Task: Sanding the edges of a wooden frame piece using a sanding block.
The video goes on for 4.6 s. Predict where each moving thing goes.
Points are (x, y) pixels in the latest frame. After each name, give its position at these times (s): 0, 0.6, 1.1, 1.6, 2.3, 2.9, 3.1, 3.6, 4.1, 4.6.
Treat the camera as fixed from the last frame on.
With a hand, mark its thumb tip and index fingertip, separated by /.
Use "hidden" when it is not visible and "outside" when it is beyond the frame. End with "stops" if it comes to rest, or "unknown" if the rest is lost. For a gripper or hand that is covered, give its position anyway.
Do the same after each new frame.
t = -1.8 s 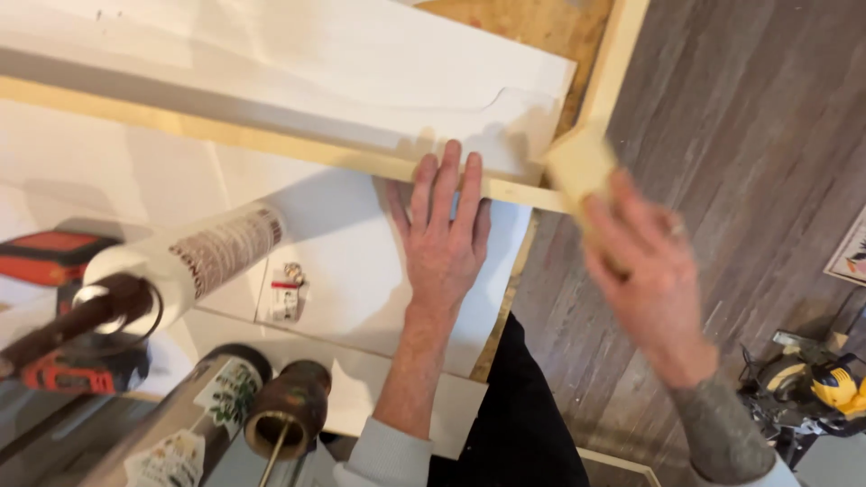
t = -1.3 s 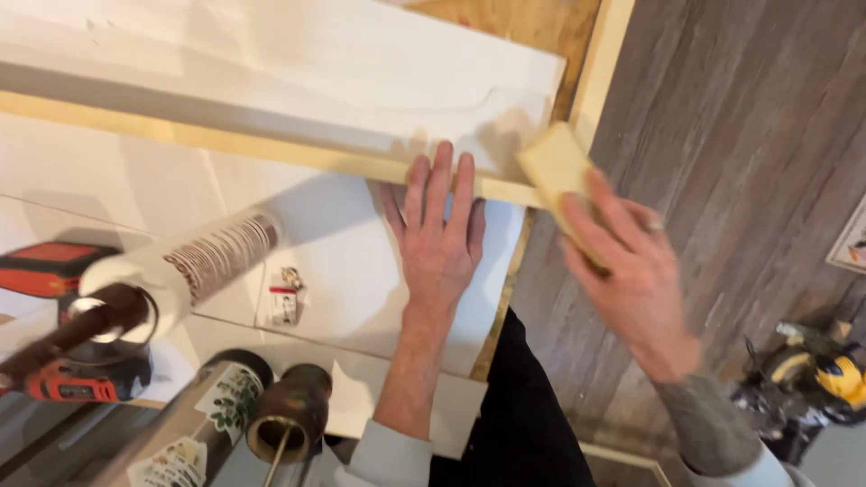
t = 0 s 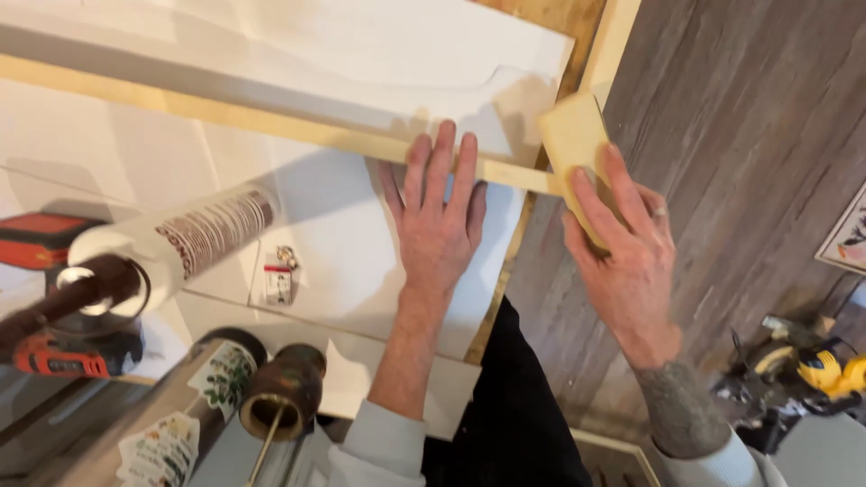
pale yellow sanding block: (586, 169) (581, 177) (599, 169) (601, 200) (591, 164) (597, 165) (594, 204) (558, 198) (600, 167) (597, 196)
right hand: (575, 222)/(580, 179) (574, 232)/(581, 190) (571, 234)/(578, 191) (579, 240)/(582, 199) (574, 235)/(572, 193) (575, 238)/(573, 198) (584, 243)/(582, 204) (570, 246)/(573, 203) (563, 240)/(575, 188) (569, 240)/(582, 189)

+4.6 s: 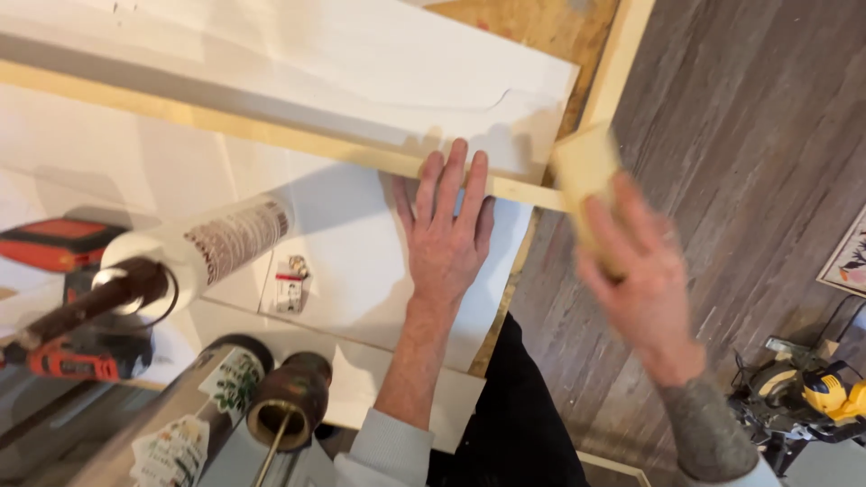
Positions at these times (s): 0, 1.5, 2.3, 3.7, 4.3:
pale yellow sanding block: (598, 198) (582, 206) (594, 154) (544, 182) (547, 163)
right hand: (570, 240)/(584, 191) (572, 242)/(584, 193) (565, 231)/(575, 183) (553, 229)/(562, 188) (554, 222)/(559, 185)

